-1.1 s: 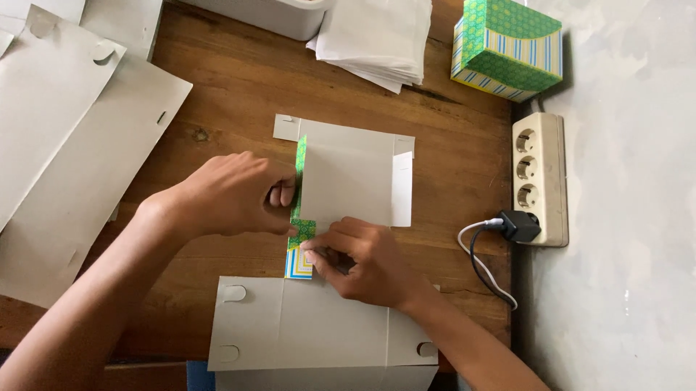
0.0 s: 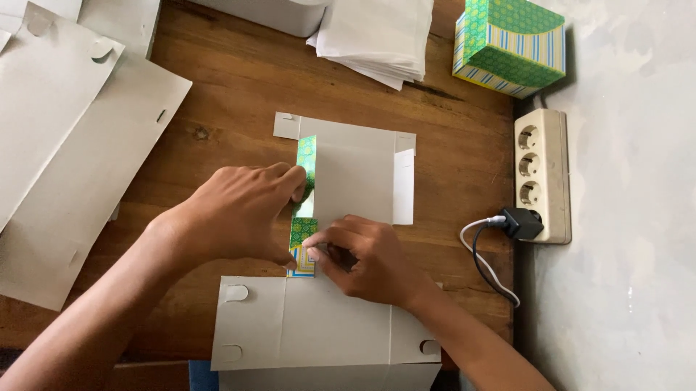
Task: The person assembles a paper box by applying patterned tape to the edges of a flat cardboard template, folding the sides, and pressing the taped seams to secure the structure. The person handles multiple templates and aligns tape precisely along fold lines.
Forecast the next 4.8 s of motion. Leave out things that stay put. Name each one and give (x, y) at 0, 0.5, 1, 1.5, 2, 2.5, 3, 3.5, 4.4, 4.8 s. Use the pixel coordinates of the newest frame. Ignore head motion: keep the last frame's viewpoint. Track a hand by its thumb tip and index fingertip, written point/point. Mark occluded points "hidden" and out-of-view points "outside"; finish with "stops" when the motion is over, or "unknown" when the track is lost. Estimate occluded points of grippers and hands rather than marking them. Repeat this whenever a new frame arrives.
left hand: (294, 272)/(288, 204) (291, 236)/(284, 198) (289, 222)/(278, 194) (297, 229)/(278, 193) (298, 228)/(282, 192) (296, 222)/(278, 189) (293, 220)/(278, 189) (293, 220)/(278, 188) (285, 219)/(279, 189) (302, 208)/(289, 171)
right hand: (313, 252)/(309, 246) (310, 250)/(301, 236) (302, 262)/(297, 232) (296, 279)/(283, 242) (293, 301)/(282, 281) (299, 275)/(292, 254) (295, 293)/(290, 266) (298, 299)/(295, 275) (303, 269)/(293, 239) (302, 286)/(295, 265)

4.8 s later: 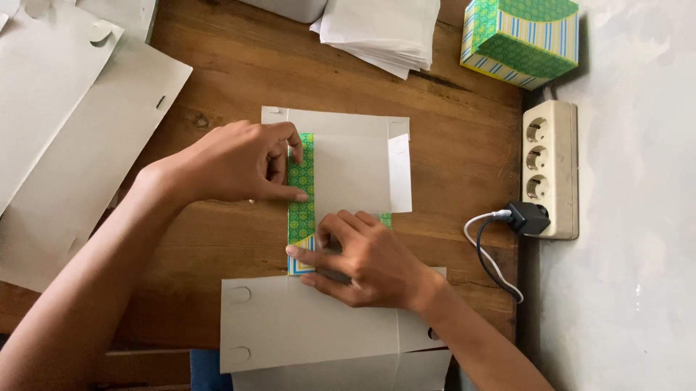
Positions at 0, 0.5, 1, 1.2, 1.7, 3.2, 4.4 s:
green patterned cardboard box template with white inside: (340, 239) (338, 242) (339, 242) (338, 242) (338, 241) (340, 242) (395, 242)
left hand: (304, 198)/(291, 160) (298, 206)/(293, 157) (299, 205)/(295, 157) (298, 204)/(295, 158) (300, 203)/(295, 160) (302, 206)/(299, 154) (330, 145)/(329, 124)
right hand: (302, 277)/(295, 256) (302, 300)/(294, 291) (297, 277)/(287, 247) (296, 272)/(287, 230) (298, 282)/(278, 248) (292, 296)/(280, 263) (442, 209)/(438, 213)

